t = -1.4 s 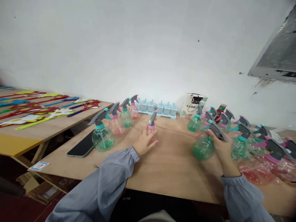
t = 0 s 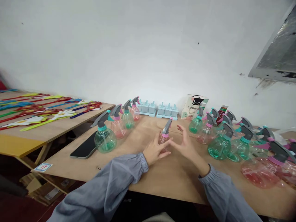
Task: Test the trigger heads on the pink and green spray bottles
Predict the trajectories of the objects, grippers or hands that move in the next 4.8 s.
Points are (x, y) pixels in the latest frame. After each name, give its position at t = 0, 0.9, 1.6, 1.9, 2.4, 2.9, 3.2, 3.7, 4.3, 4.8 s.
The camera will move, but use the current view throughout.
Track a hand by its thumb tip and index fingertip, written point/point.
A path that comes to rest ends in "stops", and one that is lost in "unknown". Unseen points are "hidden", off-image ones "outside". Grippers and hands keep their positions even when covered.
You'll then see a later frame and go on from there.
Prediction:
pink spray bottle: (164, 139) (177, 147) (178, 151) (177, 150) (177, 149) (188, 157) (224, 167) (239, 164) (242, 164) (242, 164)
green spray bottle: (105, 137) hidden (154, 138) (154, 138) (153, 138) (153, 137) (154, 138) (153, 138) (164, 145) (170, 148)
right hand: (169, 139)/(176, 125) (175, 131)/(176, 125) (182, 127)/(179, 131) (183, 126)/(179, 129) (184, 127)/(181, 130) (196, 135)/(194, 134) (232, 146)/(237, 147) (241, 145)/(261, 145) (173, 138)/(179, 126) (172, 133)/(171, 127)

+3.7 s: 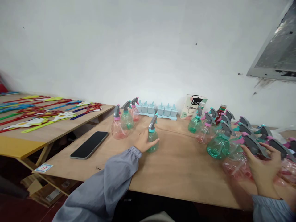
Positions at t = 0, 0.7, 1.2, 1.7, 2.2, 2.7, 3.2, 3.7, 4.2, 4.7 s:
green spray bottle: (152, 138) (163, 145) (168, 148) (170, 146) (169, 146) (171, 145) (173, 144) (178, 141) (177, 140) (177, 135)
pink spray bottle: (119, 126) (119, 126) (119, 126) (143, 138) stops
left hand: (158, 139)/(154, 126) (163, 143)/(164, 134) (124, 117)/(106, 111) (149, 133)/(144, 128) (151, 134)/(147, 130) stops
right hand: (239, 143)/(258, 144) (171, 138)/(178, 126) (170, 132)/(169, 127) (176, 127)/(176, 128) (179, 124)/(178, 130) (181, 123)/(180, 128) (181, 124)/(179, 129) (179, 126)/(183, 122) (176, 130)/(181, 128) unknown

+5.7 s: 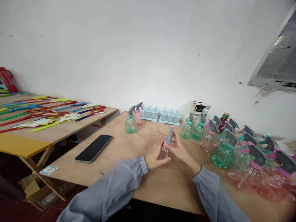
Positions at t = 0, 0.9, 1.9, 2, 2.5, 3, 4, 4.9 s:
pink spray bottle: (165, 151) (174, 154) (177, 154) (176, 153) (192, 148) (196, 141) stops
green spray bottle: (131, 123) (139, 127) (152, 140) (152, 140) (152, 141) (154, 142) (175, 159) (176, 158)
pink spray bottle: (138, 116) (138, 116) (138, 116) (138, 116) (138, 116) (138, 116) (138, 116) (145, 124)
left hand: (169, 157)/(168, 142) (143, 127)/(137, 121) (156, 142)/(151, 131) (156, 142)/(151, 131) (156, 143)/(151, 133) (158, 144)/(153, 132) (154, 137)/(153, 132) (145, 127)/(145, 122)
right hand: (165, 144)/(169, 131) (175, 142)/(177, 136) (181, 140)/(183, 136) (181, 140)/(183, 137) (195, 136)/(194, 136) (196, 128)/(198, 128) (174, 142)/(175, 133) (173, 141)/(176, 132)

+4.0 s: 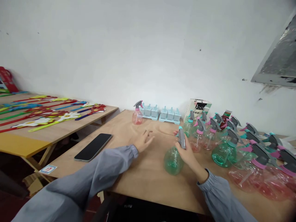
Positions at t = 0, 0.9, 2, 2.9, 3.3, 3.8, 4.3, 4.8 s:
green spray bottle: (174, 158) (176, 157) (178, 160) (178, 159) (200, 161) (210, 158) stops
pink spray bottle: (137, 115) (143, 123) (149, 135) (150, 136) (150, 136) (154, 143) (153, 145) (155, 154)
left hand: (153, 136)/(153, 131) (145, 125)/(145, 120) (154, 142)/(155, 133) (155, 143)/(155, 134) (155, 143)/(156, 134) (162, 159)/(160, 141) (161, 137)/(160, 121) (158, 127)/(158, 130)
right hand: (173, 141)/(174, 132) (173, 140)/(175, 131) (180, 136)/(179, 137) (182, 136)/(181, 137) (201, 140)/(200, 137) (206, 141)/(210, 136) (208, 144)/(210, 143) (209, 145)/(210, 144)

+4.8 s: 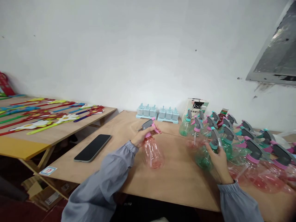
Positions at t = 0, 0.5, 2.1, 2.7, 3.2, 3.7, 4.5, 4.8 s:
green spray bottle: (206, 155) (205, 155) (206, 155) (194, 153) (180, 150) (160, 149) (154, 153) (154, 153)
pink spray bottle: (153, 152) (153, 153) (137, 137) (136, 125) (135, 117) stops
left hand: (156, 126)/(156, 129) (157, 127)/(157, 131) (145, 135)/(140, 124) unknown
right hand: (206, 143)/(207, 142) (206, 143)/(208, 142) (206, 143)/(207, 142) (190, 152)/(196, 139) (174, 160)/(182, 141) (167, 157)/(171, 137) (191, 138)/(203, 131) (188, 140)/(200, 133)

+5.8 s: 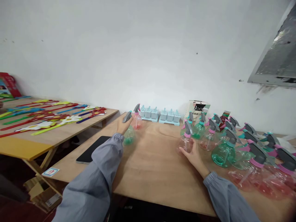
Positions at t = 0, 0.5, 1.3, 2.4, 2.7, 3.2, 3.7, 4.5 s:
green spray bottle: (189, 123) (189, 123) (189, 123) (185, 131) (182, 140) (181, 141) (180, 143) (176, 147)
pink spray bottle: (186, 142) (182, 144) (165, 147) (161, 153) (159, 154) (159, 152) (121, 144) (121, 134)
green spray bottle: (128, 133) (131, 126) stops
left hand: (133, 116)/(132, 117) (138, 115)/(133, 114) (174, 139)/(168, 128) unknown
right hand: (180, 147)/(190, 138) (176, 149)/(185, 139) (158, 160)/(167, 141) (180, 134)/(191, 130) (177, 145)/(187, 137) (176, 147)/(185, 138) (175, 148)/(184, 140) (170, 153)/(179, 145)

